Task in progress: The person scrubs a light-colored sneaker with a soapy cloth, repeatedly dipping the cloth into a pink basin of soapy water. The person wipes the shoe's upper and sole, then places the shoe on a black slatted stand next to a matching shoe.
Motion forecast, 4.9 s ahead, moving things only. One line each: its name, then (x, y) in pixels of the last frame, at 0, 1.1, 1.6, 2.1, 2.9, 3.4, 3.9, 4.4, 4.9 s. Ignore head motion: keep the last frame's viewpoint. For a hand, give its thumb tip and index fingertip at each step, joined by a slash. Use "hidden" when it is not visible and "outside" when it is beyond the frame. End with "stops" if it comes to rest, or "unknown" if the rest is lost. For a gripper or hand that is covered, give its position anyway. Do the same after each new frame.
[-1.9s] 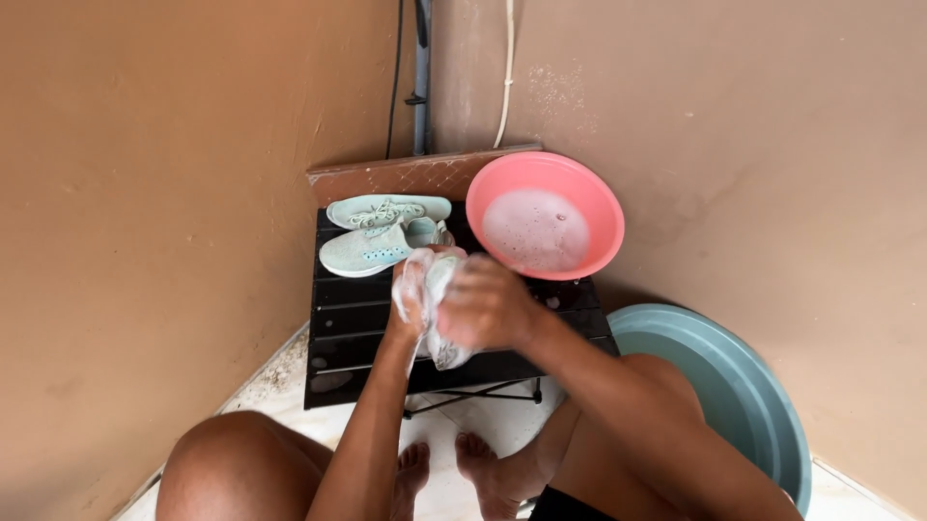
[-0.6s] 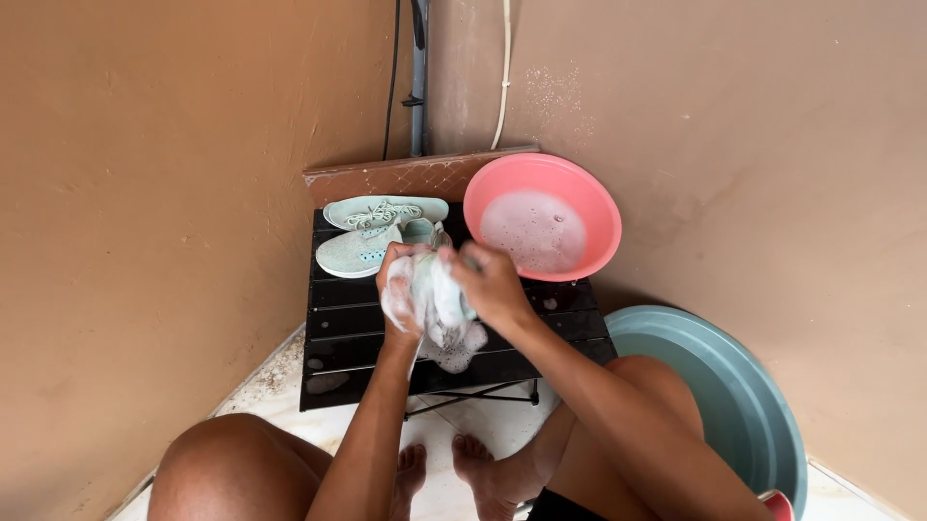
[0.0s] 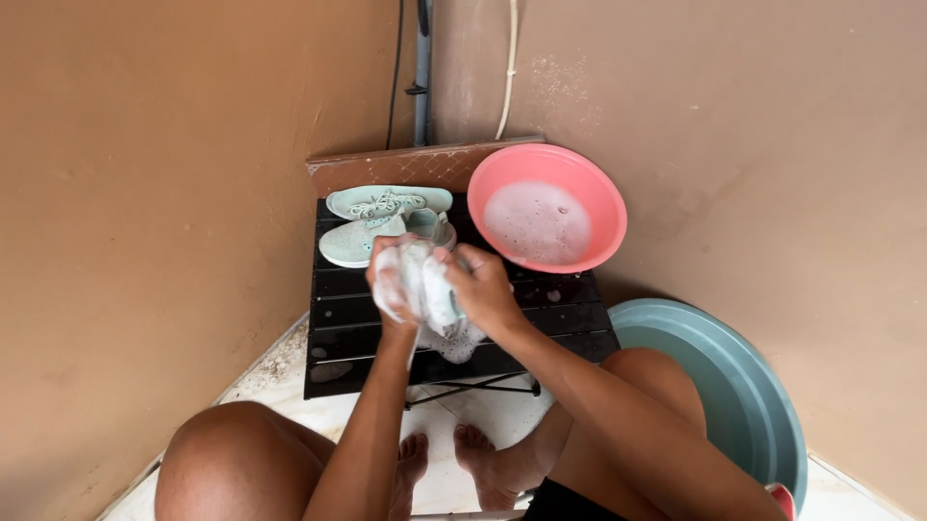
mint-green unlaced sneaker: (420, 287) (424, 299) (432, 324) (426, 322) (449, 264) (436, 284) (429, 288) (428, 291) (426, 280)
pale green scrub brush: (443, 294) (477, 262) (470, 254) (501, 202) (515, 237) (469, 289) (464, 286) (469, 268) (438, 315)
left hand: (394, 255)/(417, 248) (364, 284)/(357, 278) (449, 333)/(446, 282) (473, 348)/(488, 289) (469, 266)/(450, 221) (423, 232)/(433, 219) (406, 246)/(430, 259) (411, 251)/(421, 260) (415, 235)/(426, 241)
right hand: (436, 259)/(443, 285) (475, 246)/(470, 257) (468, 260)/(460, 255) (501, 202)/(503, 202) (501, 224)/(503, 232) (471, 264)/(471, 283) (461, 263)/(461, 281) (452, 261)/(457, 278) (415, 310)/(448, 318)

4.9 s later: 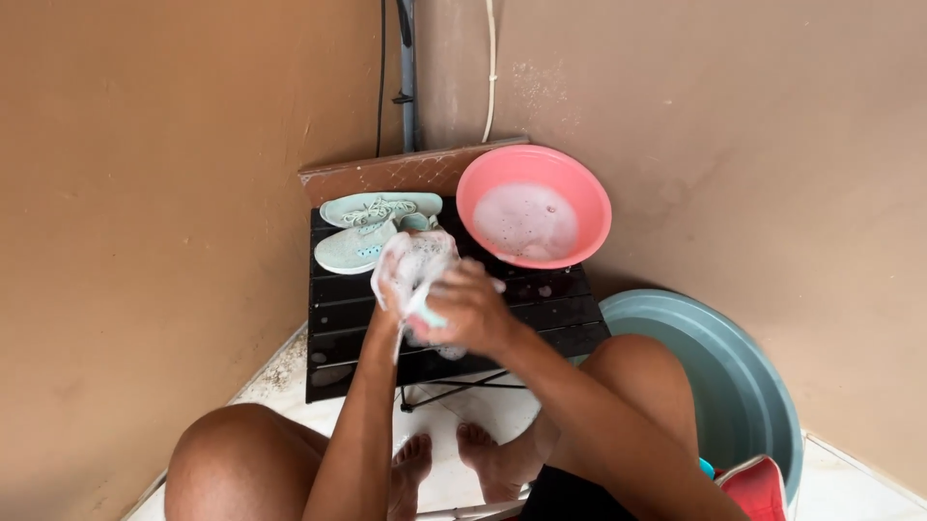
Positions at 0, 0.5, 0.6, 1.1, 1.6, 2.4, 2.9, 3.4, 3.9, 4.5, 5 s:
mint-green unlaced sneaker: (420, 279) (431, 287) (424, 283) (424, 288) (427, 284) (416, 280) (420, 278) (409, 270) (408, 274) (401, 271) (452, 293)
pale green scrub brush: (432, 311) (463, 257) (435, 291) (451, 264) (429, 243) (434, 280) (441, 259) (417, 300) (429, 281) (416, 316) (514, 233)
left hand: (407, 237)/(418, 243) (415, 230)/(428, 230) (416, 227)/(430, 227) (411, 222)/(428, 221) (394, 233)/(415, 228) (410, 231)/(412, 224) (410, 228)/(404, 219) (411, 223)/(399, 211) (417, 229)/(399, 212) (431, 232)/(409, 207) (513, 290)/(491, 244)
right hand: (409, 308)/(441, 314) (452, 250)/(471, 270) (429, 275)/(449, 294) (436, 265)/(454, 280) (428, 274)/(447, 263) (429, 296)/(445, 293) (425, 290)/(448, 286) (412, 315)/(423, 297) (423, 313)/(439, 303) (422, 333)/(420, 321) (507, 224)/(516, 230)

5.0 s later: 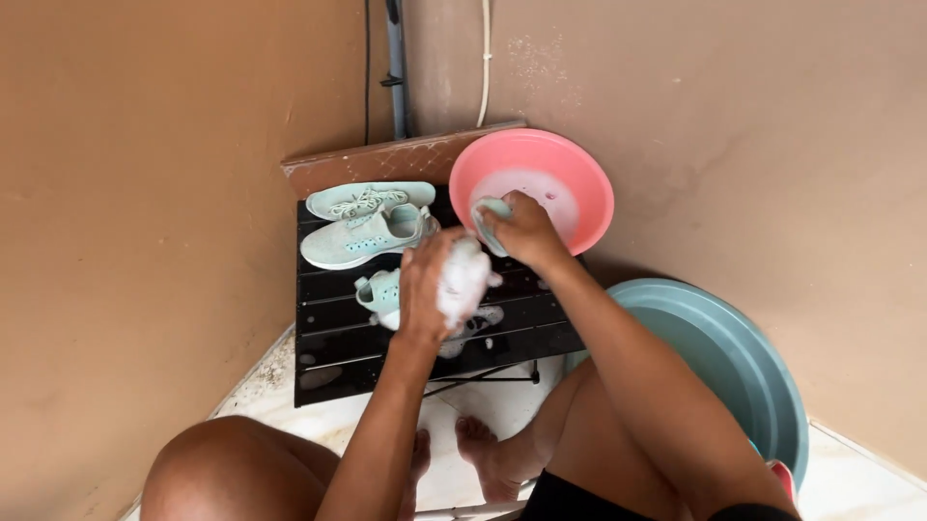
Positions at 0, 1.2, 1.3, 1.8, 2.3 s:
pale green scrub brush: (491, 221) (541, 211) stops
turquoise plastic water scoop: (688, 426) (688, 426) (688, 426) (649, 428) (610, 379)
left hand: (496, 279)/(470, 232) (543, 315)/(548, 299) (545, 316)/(551, 297) (560, 344)/(577, 320) (576, 355)/(593, 331)
right hand: (487, 207)/(498, 213) (626, 340)/(625, 352) (642, 378)/(648, 387) (660, 428)/(669, 421) (602, 404)/(616, 395)

